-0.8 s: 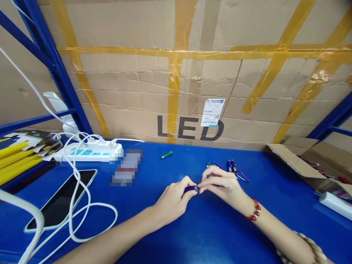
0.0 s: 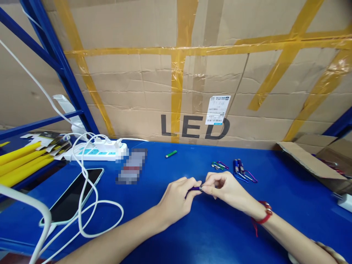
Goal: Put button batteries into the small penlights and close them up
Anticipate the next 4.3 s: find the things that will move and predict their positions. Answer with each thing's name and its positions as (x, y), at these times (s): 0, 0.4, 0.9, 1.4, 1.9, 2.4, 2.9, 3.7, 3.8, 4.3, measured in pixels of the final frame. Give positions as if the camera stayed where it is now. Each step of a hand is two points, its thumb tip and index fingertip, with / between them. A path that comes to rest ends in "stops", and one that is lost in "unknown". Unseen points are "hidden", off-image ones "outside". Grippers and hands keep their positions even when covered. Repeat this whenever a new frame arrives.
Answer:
purple penlight: (194, 189) (194, 186) (193, 182) (194, 188) (194, 188) (197, 187) (197, 189) (195, 181) (194, 180) (196, 185)
silver button battery: (201, 188) (201, 185) (200, 180) (201, 187) (201, 187) (203, 187) (204, 189) (199, 180) (199, 180) (201, 185)
left hand: (198, 189)/(198, 192) (200, 188)/(202, 185) (196, 181)/(200, 182) (198, 189)/(196, 191) (198, 189)/(197, 188) (199, 189)/(204, 189) (199, 190)/(204, 191) (194, 181)/(197, 188) (194, 180)/(197, 187) (196, 185)/(200, 193)
right hand: (200, 190)/(207, 195) (201, 185)/(205, 191) (204, 182)/(201, 177) (202, 187)/(202, 189) (201, 188)/(202, 189) (202, 191)/(208, 193) (201, 193)/(207, 195) (206, 184)/(199, 179) (207, 182)/(200, 178) (208, 184)/(203, 185)

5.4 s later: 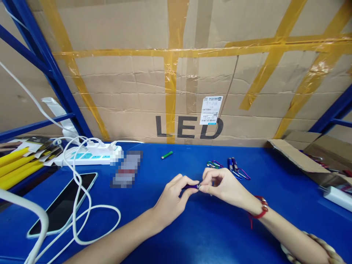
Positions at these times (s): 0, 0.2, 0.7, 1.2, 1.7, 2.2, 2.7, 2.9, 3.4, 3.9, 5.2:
purple penlight: (191, 187) (191, 185) (191, 183) (194, 185) (190, 191) (190, 188) (193, 185) (192, 183) (193, 184) (193, 189) (186, 181)
silver button battery: (198, 186) (198, 185) (196, 181) (198, 185) (198, 190) (198, 187) (197, 184) (196, 183) (198, 184) (198, 188) (191, 178)
left hand: (195, 187)/(198, 186) (195, 186)/(201, 183) (193, 183)/(198, 186) (193, 184)/(196, 192) (195, 191)/(193, 195) (196, 189)/(200, 183) (194, 186)/(198, 190) (194, 184)/(198, 188) (194, 186)/(199, 190) (194, 189)/(198, 193) (190, 179)/(194, 183)
right hand: (198, 190)/(204, 191) (197, 190)/(202, 189) (197, 185)/(200, 185) (203, 186)/(199, 183) (197, 191)/(200, 190) (196, 188)/(198, 188) (198, 187)/(199, 182) (202, 186)/(198, 186) (206, 183)/(198, 183) (203, 186)/(200, 189) (202, 180)/(197, 174)

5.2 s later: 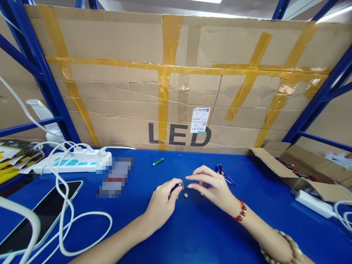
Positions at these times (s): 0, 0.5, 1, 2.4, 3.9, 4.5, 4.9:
purple penlight: (175, 188) (179, 195) (180, 196) (181, 193) (182, 194) (176, 189) (177, 187)
silver button battery: (181, 184) (186, 194) (187, 196) (186, 191) hidden (180, 183) (180, 182)
left hand: (180, 186)/(184, 189) (182, 195)/(182, 198) (185, 198)/(182, 200) (185, 193)/(187, 198) (184, 196)/(189, 192) (182, 187)/(184, 187) (183, 186)/(182, 187)
right hand: (191, 186)/(186, 180) (191, 191)/(188, 194) (188, 195)/(189, 197) (191, 192)/(186, 190) (186, 192)/(196, 197) (203, 173)/(203, 173) (210, 173)/(208, 174)

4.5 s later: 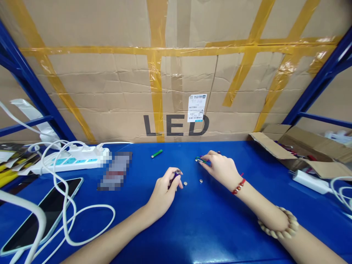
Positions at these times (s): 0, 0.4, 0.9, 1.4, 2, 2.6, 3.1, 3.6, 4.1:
penlight cap with purple carabiner: (204, 158) (205, 158) (196, 162) (181, 178) (180, 179) (181, 180) (183, 174) stops
silver button battery: (178, 172) (178, 172) (169, 170) (169, 170) (172, 174) (174, 176) hidden hidden hidden
left hand: (180, 176)/(182, 176) (181, 175)/(181, 176) (180, 175)/(175, 178) (178, 172)/(173, 178) (179, 176)/(174, 183) (181, 177)/(177, 185) (182, 181)/(181, 184) (183, 181)/(181, 185) (181, 177)/(180, 176)
right hand: (201, 161)/(202, 161) (209, 161)/(207, 161) (199, 167)/(200, 168) (186, 181)/(182, 177) (183, 184)/(179, 177) (183, 183)/(183, 183) (187, 178)/(184, 170) (185, 181)/(183, 172) (187, 180)/(178, 167)

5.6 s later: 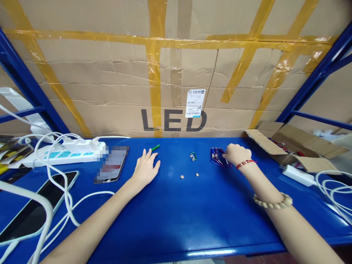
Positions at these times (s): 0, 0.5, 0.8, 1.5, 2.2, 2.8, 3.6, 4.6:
green penlight: (155, 148) (155, 148) (155, 148) (154, 151) (163, 159) (174, 171) (175, 170) (172, 167)
silver button battery: (182, 177) (182, 177) hidden hidden (181, 173) (180, 166) (181, 168) hidden
left hand: (159, 160)/(157, 153) (159, 160)/(157, 153) (158, 159)/(155, 152) (157, 156)/(153, 148) (166, 159)/(165, 159) (178, 169)/(178, 167) (181, 172)/(178, 168) (177, 167)/(175, 164)
right hand: (225, 154)/(228, 153) (190, 167)/(188, 163) (182, 179)/(179, 179) (181, 180)/(178, 180) (184, 176)/(179, 175) (185, 167)/(183, 164) (184, 171)/(181, 169) (188, 170)/(193, 168)

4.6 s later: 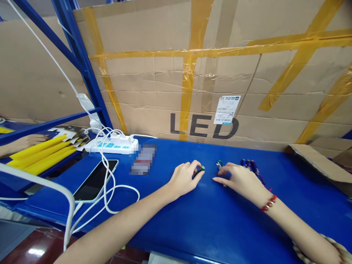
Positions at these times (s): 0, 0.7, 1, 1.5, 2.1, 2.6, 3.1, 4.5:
silver button battery: (224, 185) (224, 185) (224, 185) (219, 183) (212, 181) (208, 173) (209, 173) hidden
left hand: (203, 172)/(201, 169) (204, 173)/(201, 170) (203, 173)/(201, 170) (203, 172)/(200, 169) (202, 172)/(200, 169) (205, 174)/(204, 172) (207, 177)/(207, 174) (207, 176)/(202, 175)
right hand: (214, 178)/(220, 176) (221, 178)/(217, 176) (220, 170)/(216, 169) (222, 185)/(222, 183) (213, 181)/(213, 180) (211, 175)/(209, 175) (214, 173)/(211, 173) (222, 163)/(219, 163)

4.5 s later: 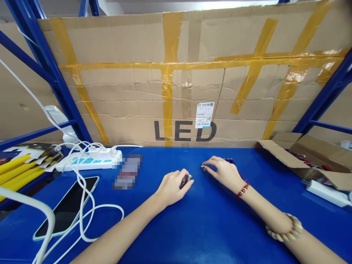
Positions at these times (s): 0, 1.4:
penlight cap with green carabiner: (203, 168) (198, 172)
right hand: (205, 165)/(203, 165) (198, 178)/(197, 178)

